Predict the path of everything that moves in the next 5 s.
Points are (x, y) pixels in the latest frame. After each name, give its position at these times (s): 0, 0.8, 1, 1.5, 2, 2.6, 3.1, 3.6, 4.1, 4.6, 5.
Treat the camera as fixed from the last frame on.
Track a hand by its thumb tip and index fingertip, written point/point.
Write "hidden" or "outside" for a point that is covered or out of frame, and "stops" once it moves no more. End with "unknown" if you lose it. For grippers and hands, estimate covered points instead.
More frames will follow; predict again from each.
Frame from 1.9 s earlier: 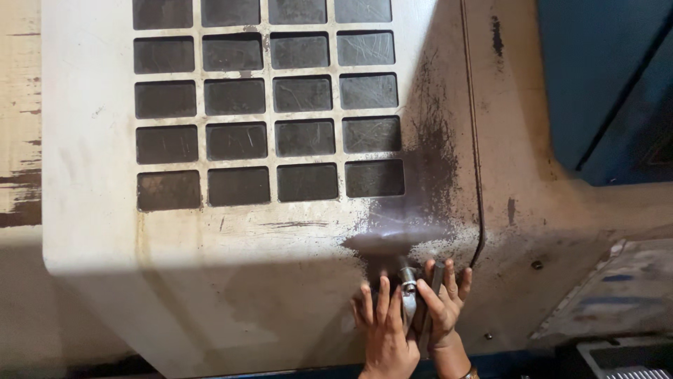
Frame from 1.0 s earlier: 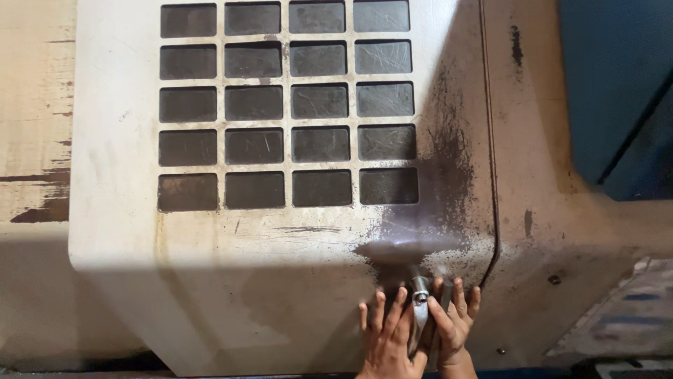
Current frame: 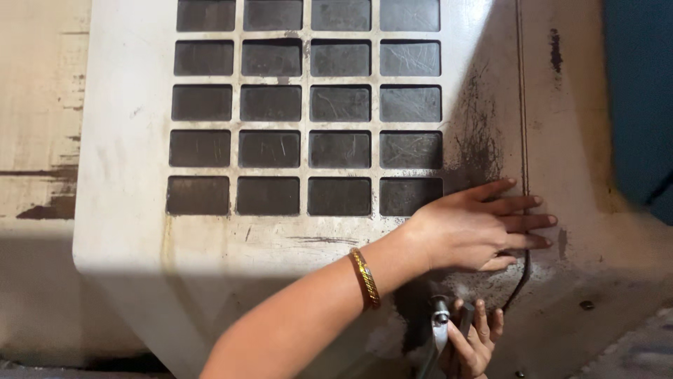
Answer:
short steel rod: (461, 339) (459, 341) (474, 346) (451, 339) (452, 332) (451, 336) (450, 338) stops
left hand: (510, 263)/(542, 243) (511, 259)/(524, 224) (514, 255)/(525, 220) (505, 250)/(525, 220) (508, 247)/(528, 219) stops
right hand: (450, 329)/(448, 320) (449, 330)/(451, 324) (452, 350)/(460, 329) (431, 334)/(432, 327) (424, 329)/(432, 320) (428, 332)/(433, 322) (426, 326)/(433, 324) stops

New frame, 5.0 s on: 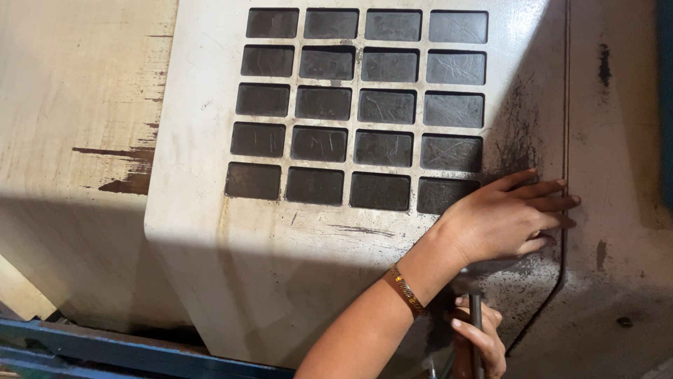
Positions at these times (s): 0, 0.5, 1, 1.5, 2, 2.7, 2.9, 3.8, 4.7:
left hand: (545, 249)/(568, 227) (545, 249)/(567, 227) (545, 249)/(567, 226) (543, 249)/(565, 227) (540, 249)/(564, 227) (541, 250)/(564, 228) (541, 249)/(565, 228) (538, 247)/(564, 229) (516, 230)/(537, 186)
right hand: (453, 324)/(459, 321) (452, 325)/(460, 321) (453, 325)/(460, 322) (453, 327)/(459, 324) (454, 328)/(459, 325) (457, 326)/(460, 324) (455, 325)/(461, 324) (452, 328)/(456, 324) (454, 317)/(451, 306)

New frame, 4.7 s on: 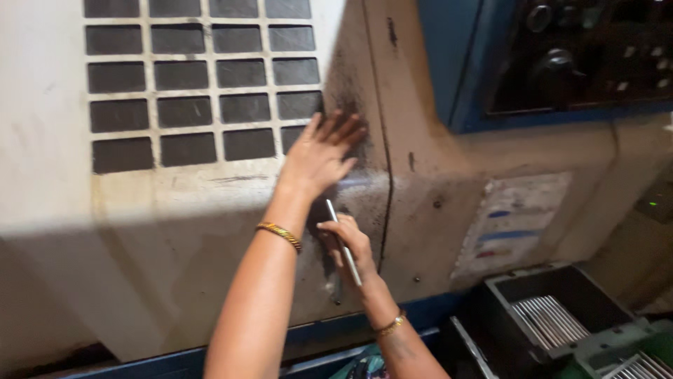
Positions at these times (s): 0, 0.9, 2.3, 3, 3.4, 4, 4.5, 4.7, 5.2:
short steel rod: (344, 243) (350, 247) (356, 255) stops
left hand: (355, 163)/(361, 128) (331, 169)/(330, 137) (331, 174)/(322, 140) stops

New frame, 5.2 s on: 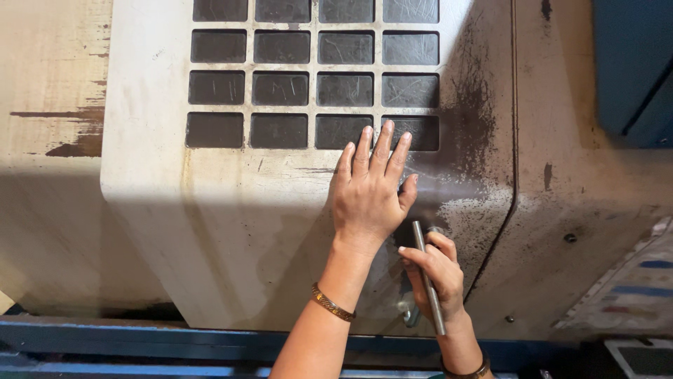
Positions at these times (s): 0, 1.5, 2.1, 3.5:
white sliding machine door with grid window: (311, 132) (314, 128) (321, 122) (299, 123)
short steel rod: (428, 277) (437, 278) (473, 279) (475, 174)
left hand: (412, 175)/(406, 133) (413, 179)/(408, 137) (418, 176)/(414, 137) (449, 141)/(431, 103)
right hand: (402, 258)/(403, 248) (411, 257)/(411, 251) (467, 268)/(460, 250) (460, 171)/(450, 166)

